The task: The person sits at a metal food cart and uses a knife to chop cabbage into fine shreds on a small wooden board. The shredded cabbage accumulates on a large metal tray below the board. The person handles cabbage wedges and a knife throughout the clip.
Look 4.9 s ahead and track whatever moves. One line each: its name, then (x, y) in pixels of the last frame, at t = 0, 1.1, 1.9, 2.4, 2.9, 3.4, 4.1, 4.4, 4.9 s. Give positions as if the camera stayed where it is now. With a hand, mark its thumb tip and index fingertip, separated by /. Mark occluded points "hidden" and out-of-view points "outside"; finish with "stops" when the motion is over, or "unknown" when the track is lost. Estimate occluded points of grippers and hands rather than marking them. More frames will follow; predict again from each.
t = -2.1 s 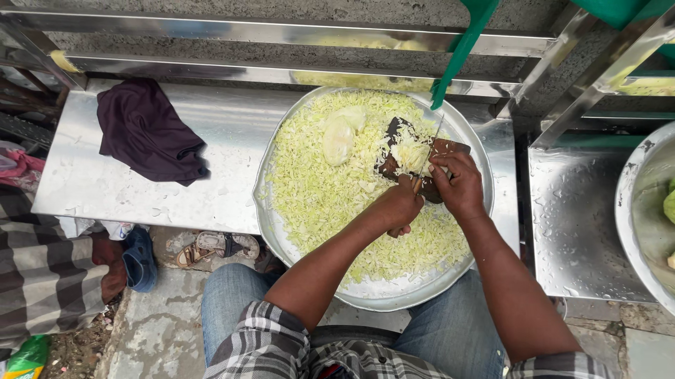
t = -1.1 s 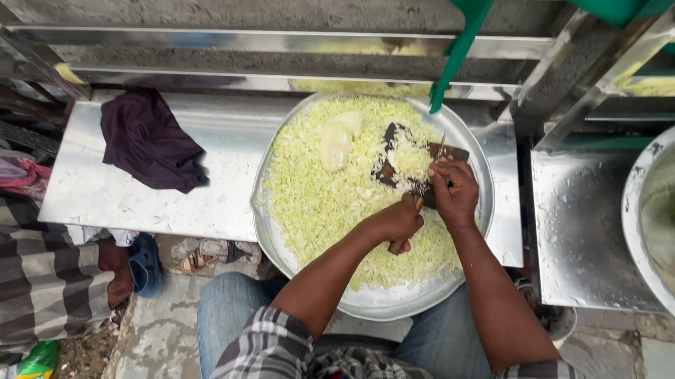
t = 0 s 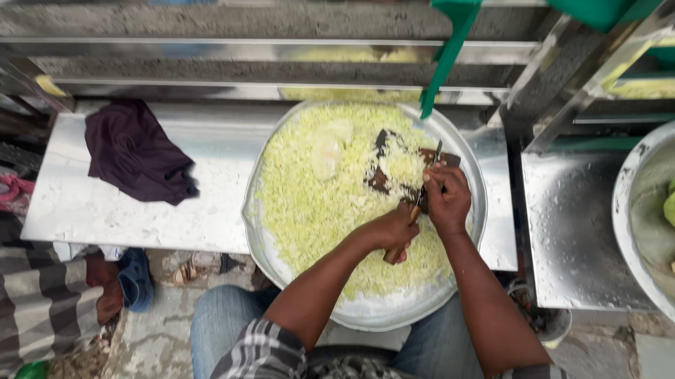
knife with wooden handle: (421, 196) (410, 189) (418, 191) (416, 190) (419, 186) (420, 189) (415, 179) (420, 181) (422, 186)
small cabbage chunk and its shreds: (422, 172) (436, 178) (428, 174) (429, 169) (432, 167) (433, 169) (424, 168) stops
left hand: (413, 224)/(408, 212) (406, 218)/(397, 210) (406, 217)/(400, 211) (412, 221)/(402, 207) (415, 218)/(406, 208) (416, 218)/(405, 210) (409, 210)/(396, 205) (412, 213)/(400, 209) (416, 216)/(406, 208)
right hand: (425, 174)/(426, 171) (443, 183)/(442, 170) (429, 179)/(428, 172) (430, 177)/(430, 170) (431, 173)/(431, 166) (429, 173)/(430, 165) (427, 180)/(427, 171) (428, 179)/(429, 172) (433, 178)/(430, 173)

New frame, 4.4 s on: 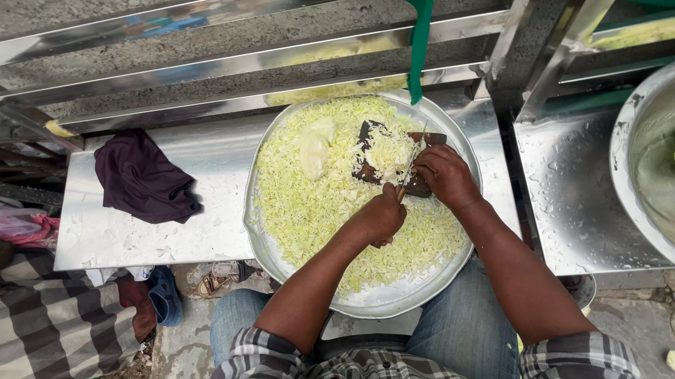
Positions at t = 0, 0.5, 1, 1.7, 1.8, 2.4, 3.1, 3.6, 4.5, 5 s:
knife with wooden handle: (408, 172) (412, 176) (415, 180) (346, 204) (343, 209) (340, 217) (388, 187) (393, 171) (399, 179) (399, 177)
small cabbage chunk and its shreds: (411, 160) (412, 158) (408, 161) (388, 159) (385, 164) (384, 170) (402, 165) (402, 161) stops
left hand: (404, 204)/(392, 201) (409, 207)/(399, 200) (416, 217)/(408, 209) (353, 240)/(345, 238) (350, 246)/(342, 245) (345, 253)/(340, 248) (392, 216)/(381, 213) (388, 203)/(378, 198) (396, 214)/(388, 207) (406, 213)/(402, 209)
right hand: (417, 169)/(417, 162) (422, 167)/(418, 162) (425, 179)/(421, 173) (410, 156)/(423, 134) (391, 165)/(403, 135) (378, 180)/(373, 164) (403, 166)/(406, 161) (405, 166)/(405, 159) (406, 163)/(406, 158) (409, 158)/(409, 152)

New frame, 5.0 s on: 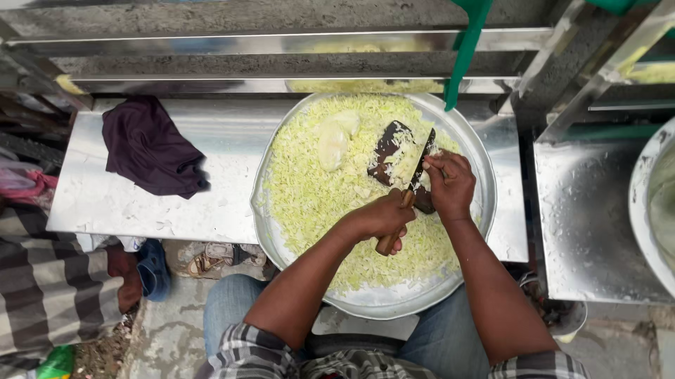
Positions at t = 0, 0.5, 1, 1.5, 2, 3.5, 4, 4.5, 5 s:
knife with wooden handle: (415, 179) (414, 176) (422, 182) (420, 184) (422, 186) (372, 195) (396, 179) (406, 188) (415, 183)
small cabbage chunk and its shreds: (416, 162) (424, 168) (424, 173) (419, 168) (420, 165) (411, 165) stops
left hand: (418, 217)/(413, 212) (408, 210)/(398, 205) (409, 214)/(398, 206) (412, 219)/(405, 210) (415, 219)/(406, 210) (371, 234)/(360, 231) (387, 201)/(381, 194) (397, 204)/(387, 202) (404, 208)/(396, 208)
right hand: (428, 161)/(428, 155) (439, 182)/(432, 166) (433, 175)/(435, 167) (434, 174)/(433, 170) (437, 176)/(432, 172) (424, 168)/(417, 146) (424, 175)/(420, 164) (426, 168)/(427, 160) (429, 172)/(429, 166)

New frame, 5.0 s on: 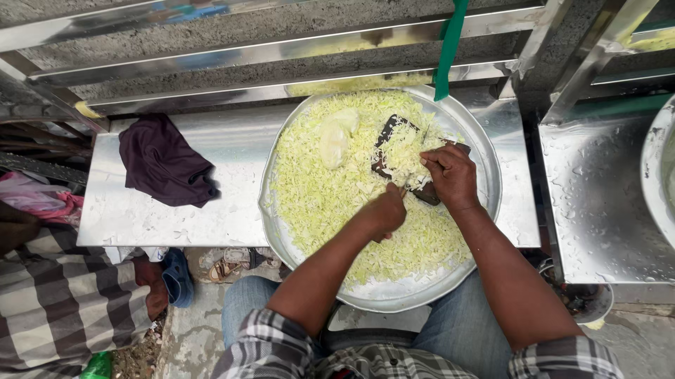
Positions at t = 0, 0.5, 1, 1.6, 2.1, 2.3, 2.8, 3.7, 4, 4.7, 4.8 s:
knife with wooden handle: (410, 174) (410, 174) (409, 170) (417, 188) (335, 214) (315, 232) (314, 251) (299, 256) (302, 257) (312, 259) (321, 249)
left hand: (400, 199)/(393, 201) (405, 207)/(396, 203) (400, 198)/(393, 195) (413, 215)/(406, 208) (342, 246)/(333, 244) (322, 265)/(315, 264) (319, 287)/(313, 281) (303, 292)/(299, 283) (307, 293)/(302, 282) (318, 296)/(312, 290) (326, 286)/(318, 284)
right hand: (424, 163)/(424, 157) (426, 160)/(425, 158) (437, 174)/(429, 162) (437, 171)/(435, 164) (365, 203)/(357, 181) (368, 210)/(366, 197) (390, 211)/(401, 192) (358, 226)/(354, 184) (356, 221)/(352, 200) (407, 154)/(410, 140) (408, 159)/(410, 141)

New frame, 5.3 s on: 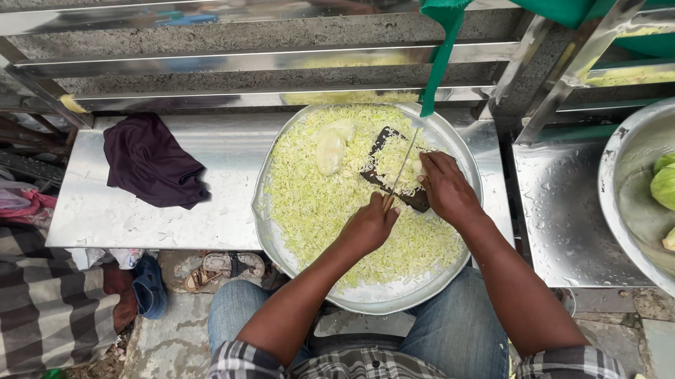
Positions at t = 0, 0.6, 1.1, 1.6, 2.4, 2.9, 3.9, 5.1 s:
knife with wooden handle: (395, 182) (414, 173) (416, 182) (414, 189) (416, 197) (359, 196) (402, 176) (414, 188)
left hand: (398, 210)/(382, 207) (409, 194)/(396, 191) (404, 204)/(394, 204) (406, 210)/(396, 208) (411, 219)/(402, 214) (365, 222)/(354, 223) (393, 203)/(382, 196) (413, 213)/(402, 209)
right hand: (421, 177)/(421, 154) (426, 175)/(426, 165) (430, 176)/(428, 169) (428, 179)/(426, 173) (429, 187)/(423, 181) (379, 184)/(377, 153) (424, 167)/(425, 160) (423, 168)/(421, 166)

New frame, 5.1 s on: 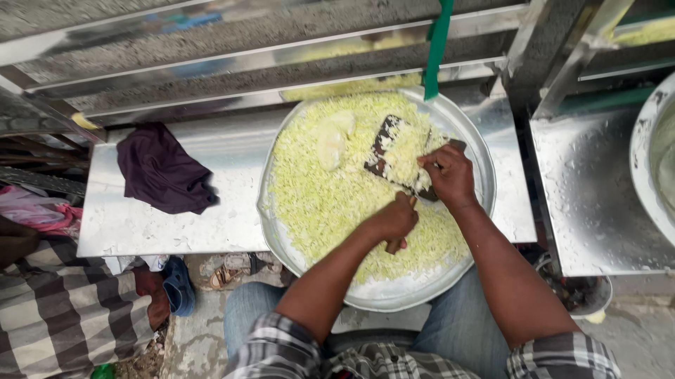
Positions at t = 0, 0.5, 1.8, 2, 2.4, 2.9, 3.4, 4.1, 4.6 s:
knife with wooden handle: (416, 184) (414, 190) (340, 224) (334, 232) (277, 227) (287, 225) (285, 224) (288, 227) (288, 229)
large pale cabbage wedge: (332, 142) (332, 142) (332, 142) (332, 142) (332, 142) (324, 145) (314, 168) (418, 160) (415, 164)
left hand: (415, 211)/(405, 207) (415, 215)/(405, 211) (345, 255)/(332, 252) (336, 265)/(326, 260) (293, 256)/(284, 249) (297, 257)/(292, 250) (298, 258)/(293, 252) stops
right hand: (424, 163)/(422, 161) (423, 166)/(425, 160) (408, 173)/(406, 146) (392, 166)/(391, 139) (359, 134)/(357, 113) (329, 149)/(324, 101) (329, 172)/(321, 151) (426, 193)/(416, 171) (431, 183)/(430, 155)

